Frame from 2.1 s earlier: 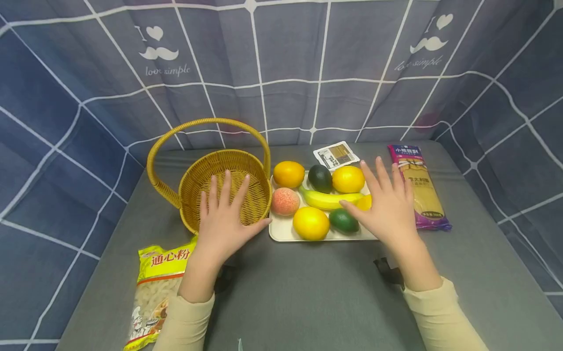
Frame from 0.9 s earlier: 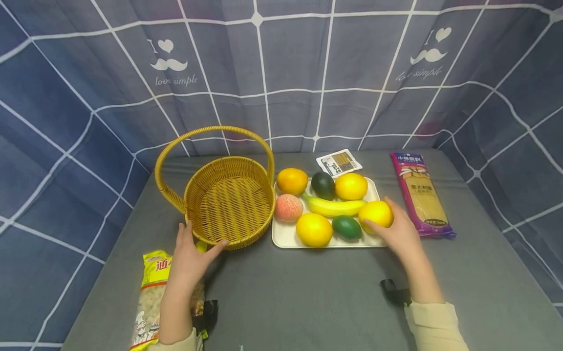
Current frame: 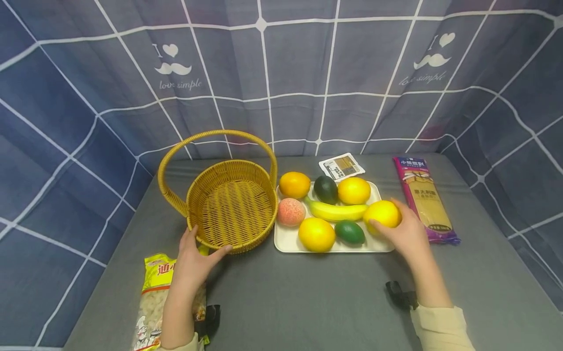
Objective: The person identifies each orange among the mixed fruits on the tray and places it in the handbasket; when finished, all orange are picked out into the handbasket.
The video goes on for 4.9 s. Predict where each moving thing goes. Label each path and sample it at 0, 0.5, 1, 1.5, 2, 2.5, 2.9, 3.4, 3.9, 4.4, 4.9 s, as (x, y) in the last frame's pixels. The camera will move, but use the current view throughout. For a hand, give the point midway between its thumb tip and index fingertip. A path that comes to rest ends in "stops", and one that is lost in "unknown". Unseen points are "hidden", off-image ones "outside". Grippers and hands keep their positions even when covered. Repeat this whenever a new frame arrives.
orange: (382, 216) (361, 198) (307, 199) (256, 207) (232, 219) (224, 222) (223, 226) (222, 228) stops
right hand: (383, 209) (362, 192) (305, 193) (250, 202) (224, 215) (215, 221) (214, 227) (214, 230) (217, 214) (242, 193) (302, 167)

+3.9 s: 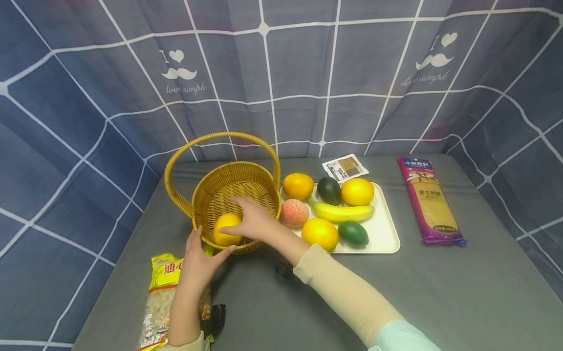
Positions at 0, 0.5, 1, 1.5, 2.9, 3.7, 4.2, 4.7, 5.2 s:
orange: (357, 192) (357, 192) (357, 192) (357, 192) (357, 191) (357, 191) (359, 189) (353, 178) (325, 178)
right hand: (221, 214) (245, 193) (303, 168) (357, 162) (360, 186) (359, 187) (362, 184) (355, 174) (326, 176)

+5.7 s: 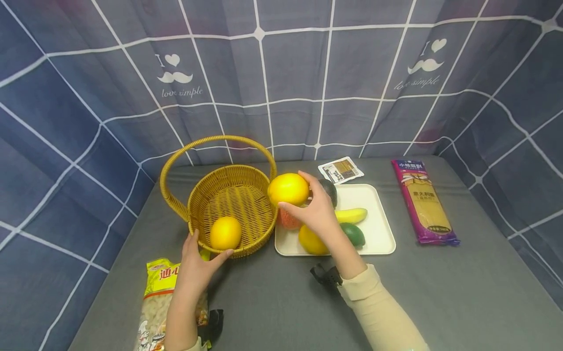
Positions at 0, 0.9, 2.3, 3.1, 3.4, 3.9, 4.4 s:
orange: (289, 191) (248, 201) (234, 201) (234, 203) (233, 203) (237, 204) (237, 204)
right hand: (287, 187) (245, 197) (230, 199) (229, 199) (228, 196) (228, 188) (238, 188)

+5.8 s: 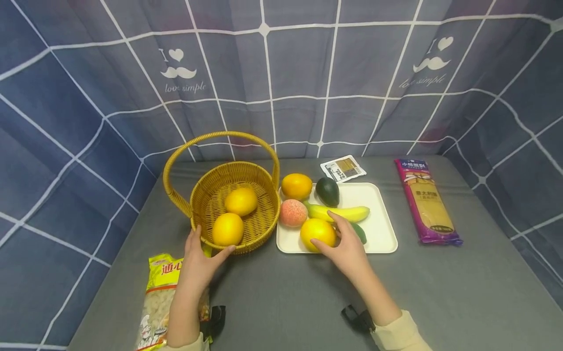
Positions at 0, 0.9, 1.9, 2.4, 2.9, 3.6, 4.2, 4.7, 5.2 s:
orange: (318, 235) (317, 234) (306, 218) (277, 204) (259, 205) (247, 211) (243, 213) (248, 221) (250, 221)
right hand: (318, 228) (314, 234) (303, 216) (273, 201) (254, 202) (242, 210) (238, 211) (238, 213) (275, 193)

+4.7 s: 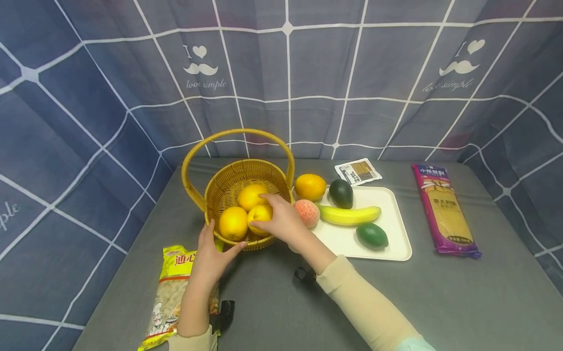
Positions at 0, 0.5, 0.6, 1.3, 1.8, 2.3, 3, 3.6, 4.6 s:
darker orange: (310, 187) (310, 187) (310, 187) (310, 187) (308, 185) (309, 183) (312, 180) (321, 168) (248, 186)
right hand: (252, 210) (289, 193) (306, 186) (312, 174) (305, 180) (307, 183) (311, 179) (321, 166) (243, 181)

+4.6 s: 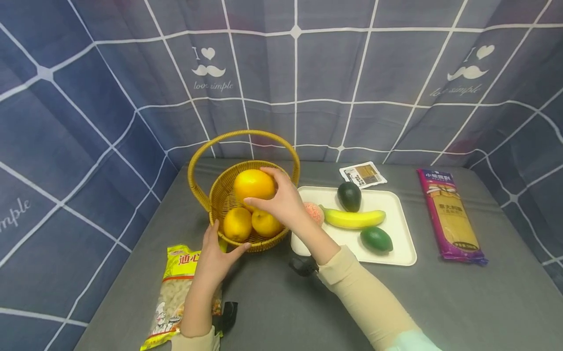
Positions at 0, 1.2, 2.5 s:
darker orange: (254, 187) (229, 189) (238, 198)
right hand: (250, 183) (225, 187) (239, 184)

